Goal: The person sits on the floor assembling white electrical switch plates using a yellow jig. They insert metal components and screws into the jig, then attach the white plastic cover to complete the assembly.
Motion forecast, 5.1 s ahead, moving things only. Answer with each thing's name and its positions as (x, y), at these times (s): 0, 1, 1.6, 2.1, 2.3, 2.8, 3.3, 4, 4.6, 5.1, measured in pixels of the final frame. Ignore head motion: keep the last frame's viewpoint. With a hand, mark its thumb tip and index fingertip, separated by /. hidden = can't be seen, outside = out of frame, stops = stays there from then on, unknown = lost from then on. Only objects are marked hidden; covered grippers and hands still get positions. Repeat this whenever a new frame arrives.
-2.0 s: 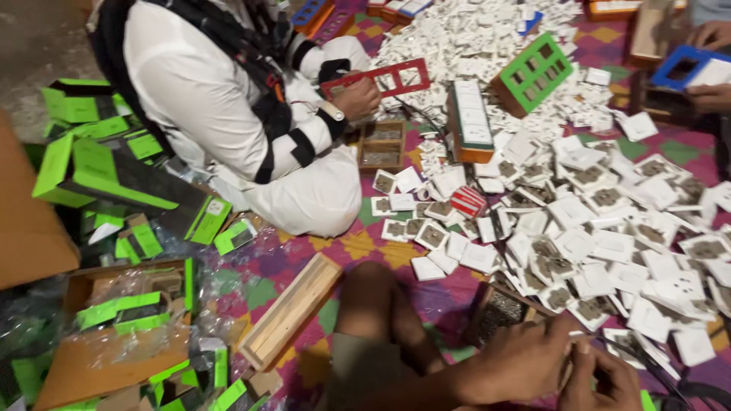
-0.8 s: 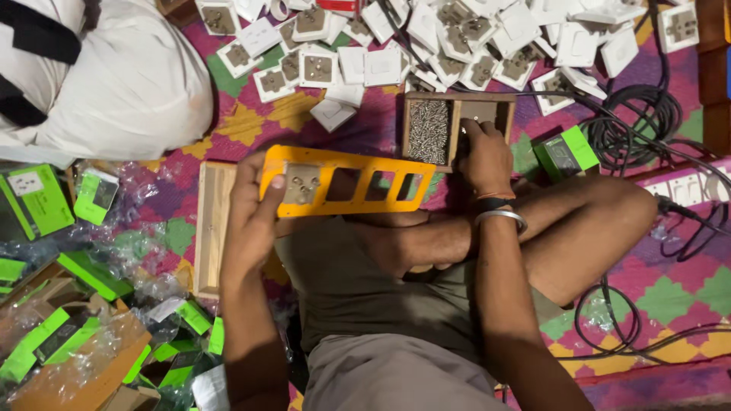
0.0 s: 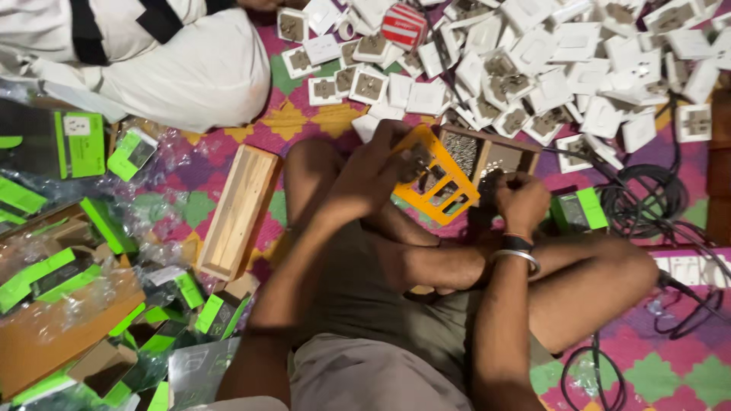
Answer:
yellow switch plate frame with white socket: (432, 177) (520, 169) (519, 177) (498, 188) (522, 187) (515, 159) (508, 161) (512, 157) (510, 163) (508, 165)
left hand: (403, 153)/(407, 130) (513, 183)/(513, 159) (503, 190)/(506, 166) (482, 192)/(486, 175) (457, 192)/(464, 171) (450, 183)/(454, 165) (445, 186)/(448, 166) (449, 178)/(453, 161) (447, 184)/(452, 168) (446, 188)/(449, 170)
right hand: (505, 174)/(508, 172) (528, 180)/(529, 177) (529, 178)/(535, 181) (501, 189)/(510, 185) (472, 192)/(483, 186) (464, 173)/(472, 169) (451, 178)/(460, 173) (454, 174)/(463, 166) (455, 174)/(466, 170) (454, 178)/(463, 175)

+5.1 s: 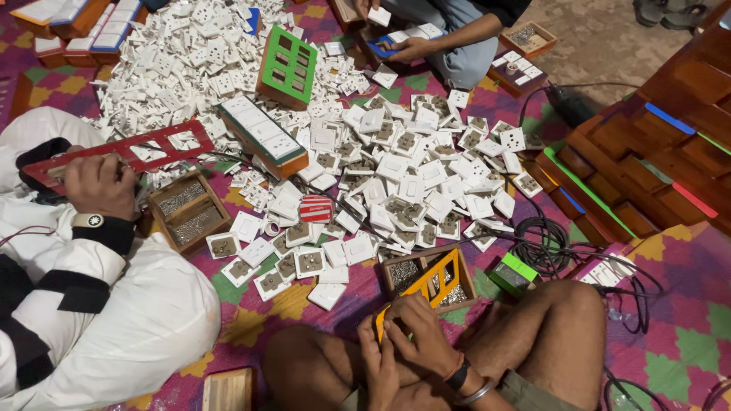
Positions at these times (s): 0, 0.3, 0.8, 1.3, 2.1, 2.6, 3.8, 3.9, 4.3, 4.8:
yellow switch plate frame with white socket: (419, 290) (421, 291) (423, 291) (415, 316) (446, 345) (454, 347) (458, 346) stops
left hand: (386, 332)/(380, 316) (388, 334)/(382, 318) (386, 343)/(378, 325) (390, 372)/(381, 352) (406, 377)/(399, 361) (408, 379)/(399, 363) (413, 380)/(405, 365) stops
right hand: (389, 324)/(394, 317) (388, 323)/(395, 317) (390, 329)/(396, 321) (388, 357)/(391, 345) (402, 363)/(405, 356) (409, 365)/(409, 356) (403, 358)/(412, 355) stops

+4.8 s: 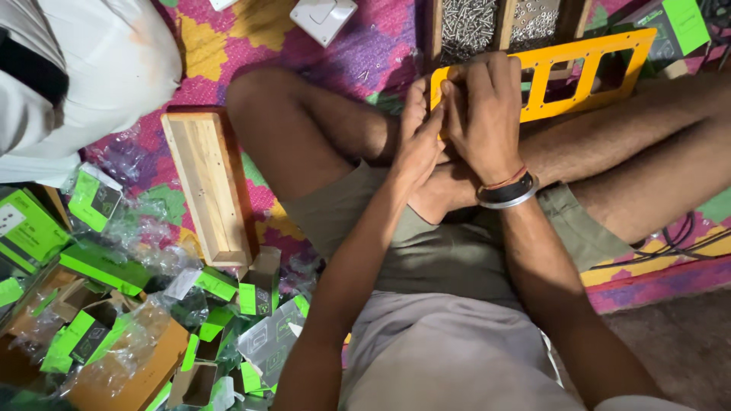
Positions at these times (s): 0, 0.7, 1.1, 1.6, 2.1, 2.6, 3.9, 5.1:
yellow switch plate frame with white socket: (541, 82) (543, 85) (530, 90) (523, 104) (529, 99) stops
left hand: (445, 101)/(442, 75) (445, 103)/(443, 81) (451, 105)/(446, 83) (436, 119)/(431, 96) (438, 106)/(435, 83) (442, 104)/(438, 79) (448, 104)/(446, 76) (451, 106)/(449, 84)
right hand: (448, 85)/(456, 77) (452, 90)/(456, 78) (544, 36)/(548, 27) (544, 39)/(551, 17) (557, 32)/(547, 19) (530, 30)/(530, 26) (443, 96)/(452, 85) (525, 41)/(535, 30)

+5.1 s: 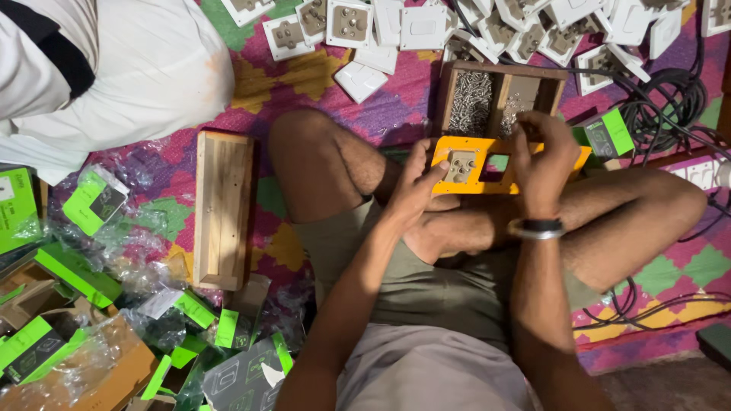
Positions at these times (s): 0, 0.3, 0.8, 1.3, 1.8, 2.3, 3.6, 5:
yellow switch plate frame with white socket: (506, 166) (514, 165) (514, 173) (519, 176) (525, 178) (520, 180) (509, 185) (479, 173)
left hand: (446, 165)/(444, 149) (448, 165)/(446, 146) (429, 159)/(441, 152) (437, 170)/(447, 162) (428, 151)/(430, 149) (401, 131)/(406, 116) (407, 207)/(410, 181) (407, 168)/(423, 168)
right hand: (509, 124)/(516, 117) (462, 152)/(469, 139) (454, 162)/(464, 154) (462, 176)/(470, 163) (458, 180)/(467, 167) (451, 182)/(462, 168) (459, 235)/(462, 229) (502, 97)/(502, 96)

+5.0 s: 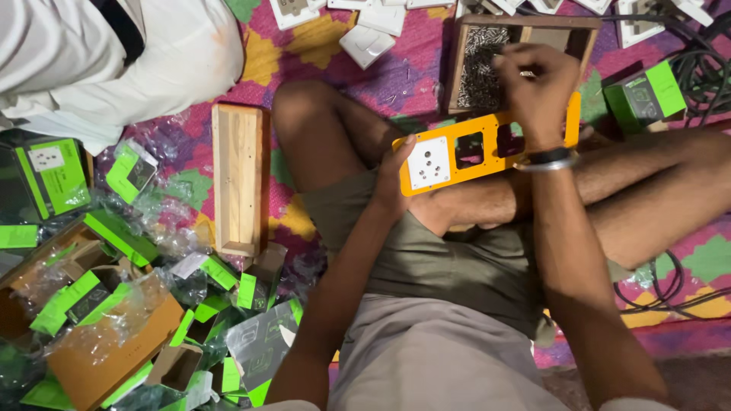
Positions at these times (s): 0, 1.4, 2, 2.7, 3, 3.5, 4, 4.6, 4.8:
yellow switch plate frame with white socket: (487, 144) (536, 104) (608, 33) (518, 6) (525, 19) (535, 24) (545, 23) (543, 73) (541, 74)
left hand: (409, 139)/(427, 140) (409, 133)/(440, 126) (481, 137)/(486, 111) (407, 98)/(408, 86) (419, 100)/(422, 90) (439, 101)/(442, 90) (442, 103)/(445, 89) (457, 114)/(458, 100) (457, 114)/(457, 99)
right hand: (506, 57)/(505, 56) (501, 157)/(491, 154) (591, 33)/(572, 60) (553, 93)/(553, 78) (529, 95)/(533, 88) (528, 90)/(532, 78) (545, 81)/(552, 79) (474, 105)/(477, 98) (474, 106)/(478, 99)

